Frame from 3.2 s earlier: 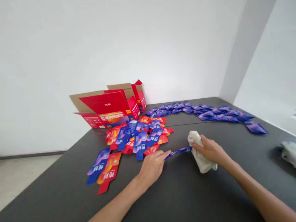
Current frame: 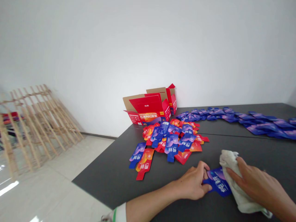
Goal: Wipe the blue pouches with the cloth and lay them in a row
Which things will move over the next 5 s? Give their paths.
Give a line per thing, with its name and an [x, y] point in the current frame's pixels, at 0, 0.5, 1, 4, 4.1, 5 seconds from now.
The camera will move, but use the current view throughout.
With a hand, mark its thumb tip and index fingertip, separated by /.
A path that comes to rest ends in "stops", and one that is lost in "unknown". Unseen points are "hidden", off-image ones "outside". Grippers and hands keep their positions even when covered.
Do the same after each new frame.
white wiping cloth: [240, 185] [225, 193] [238, 187] [274, 180] stops
left hand: [212, 193]/[211, 174] [212, 193]/[210, 175] [211, 192]/[211, 174] [156, 132]/[152, 125] [157, 133]/[152, 126] [167, 139]/[166, 130]
right hand: [227, 174]/[231, 169] [222, 179]/[223, 167] [225, 176]/[228, 167] unknown

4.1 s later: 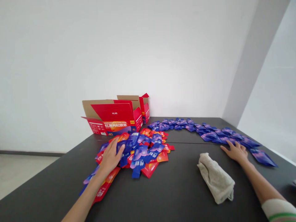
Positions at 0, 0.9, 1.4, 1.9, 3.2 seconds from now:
white wiping cloth: [216, 178] [216, 178] [216, 178] [213, 175] [180, 203]
blue pouch: hidden [231, 149] [171, 198] [174, 197] [168, 200]
left hand: [124, 145]/[120, 138] [135, 152]/[134, 142] [167, 207]/[170, 183] [164, 204]/[165, 191] [164, 204]/[165, 192]
right hand: [222, 146]/[228, 141] [236, 153]/[233, 151] [185, 211]/[173, 195] [208, 171]/[215, 159] [176, 189]/[180, 178]

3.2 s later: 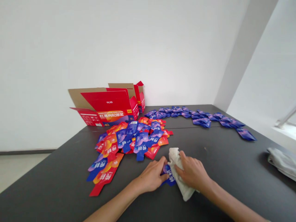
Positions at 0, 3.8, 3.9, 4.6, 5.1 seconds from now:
white wiping cloth: [181, 175] hidden [180, 168] stops
blue pouch: [171, 174] [164, 173] [171, 174] [169, 170] [171, 171]
left hand: [168, 177]/[168, 169] [171, 182]/[168, 165] [170, 182]/[168, 167] [168, 174]/[168, 167] [169, 176]/[169, 167]

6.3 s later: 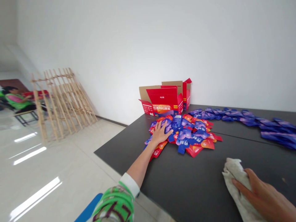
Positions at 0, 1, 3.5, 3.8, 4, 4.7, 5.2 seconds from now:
white wiping cloth: [240, 190] [295, 200] hidden [289, 197] [275, 197] [240, 176] [233, 186]
blue pouch: outside outside [228, 180] [224, 177] [228, 179] [223, 177] [224, 173]
left hand: [170, 129]/[165, 121] [201, 155]/[204, 144] [228, 199]/[219, 173] [218, 191]/[216, 174] [224, 187]/[218, 178] [223, 180]/[222, 175] [223, 181]/[224, 174]
right hand: [234, 180]/[240, 176] [287, 187]/[289, 184] unknown

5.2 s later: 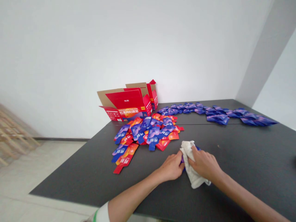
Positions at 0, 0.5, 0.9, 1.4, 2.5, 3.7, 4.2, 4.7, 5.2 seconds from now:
white wiping cloth: [193, 165] [196, 156] [190, 171] [191, 166] [202, 157] [214, 157] [223, 147] stops
blue pouch: [188, 157] [188, 160] [189, 157] [185, 160] [189, 162] [143, 126] [142, 127] [143, 128] hidden
blue pouch: hidden hidden hidden hidden hidden [219, 117] [219, 117] [215, 116] [205, 145]
left hand: [185, 165]/[186, 158] [186, 165]/[185, 160] [185, 166]/[186, 159] [186, 167]/[185, 159] [184, 160]/[184, 160] [152, 131]/[148, 122] [151, 128]/[146, 120] [153, 130]/[149, 123] [186, 152]/[186, 138]
right hand: [192, 155]/[194, 149] [195, 153]/[198, 150] [192, 157]/[193, 153] [194, 154]/[196, 151] [198, 155]/[201, 150] [206, 149]/[209, 146] unknown

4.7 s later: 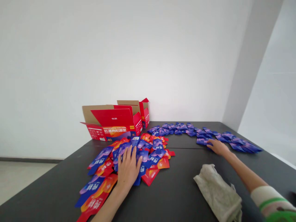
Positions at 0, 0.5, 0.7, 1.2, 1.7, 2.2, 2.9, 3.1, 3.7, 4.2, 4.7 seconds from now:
white wiping cloth: [219, 194] [219, 194] [219, 194] [219, 194] [215, 189] [187, 193] [190, 190] [178, 210] [176, 211] [184, 190] [176, 212]
blue pouch: [207, 142] [200, 190] [193, 218] outside [187, 208] [179, 209] [181, 209] [181, 207] [179, 209] [177, 205] [178, 213]
left hand: [140, 158]/[136, 147] [177, 195]/[177, 172] outside/[192, 211] outside/[188, 208] [179, 207]/[173, 211] [175, 206]/[174, 214] [174, 208]/[174, 215] [173, 207]/[175, 213] [173, 208]/[175, 216] [170, 209]/[171, 209] [172, 210]/[177, 212]
right hand: [209, 144]/[210, 144] [218, 191]/[205, 183] [211, 217]/[198, 210] outside/[206, 214] [214, 193]/[213, 170] [184, 197]/[185, 183] [184, 193]/[185, 179] [180, 198]/[180, 179] [179, 200]/[176, 183] [184, 190]/[184, 175] [180, 203]/[177, 185]

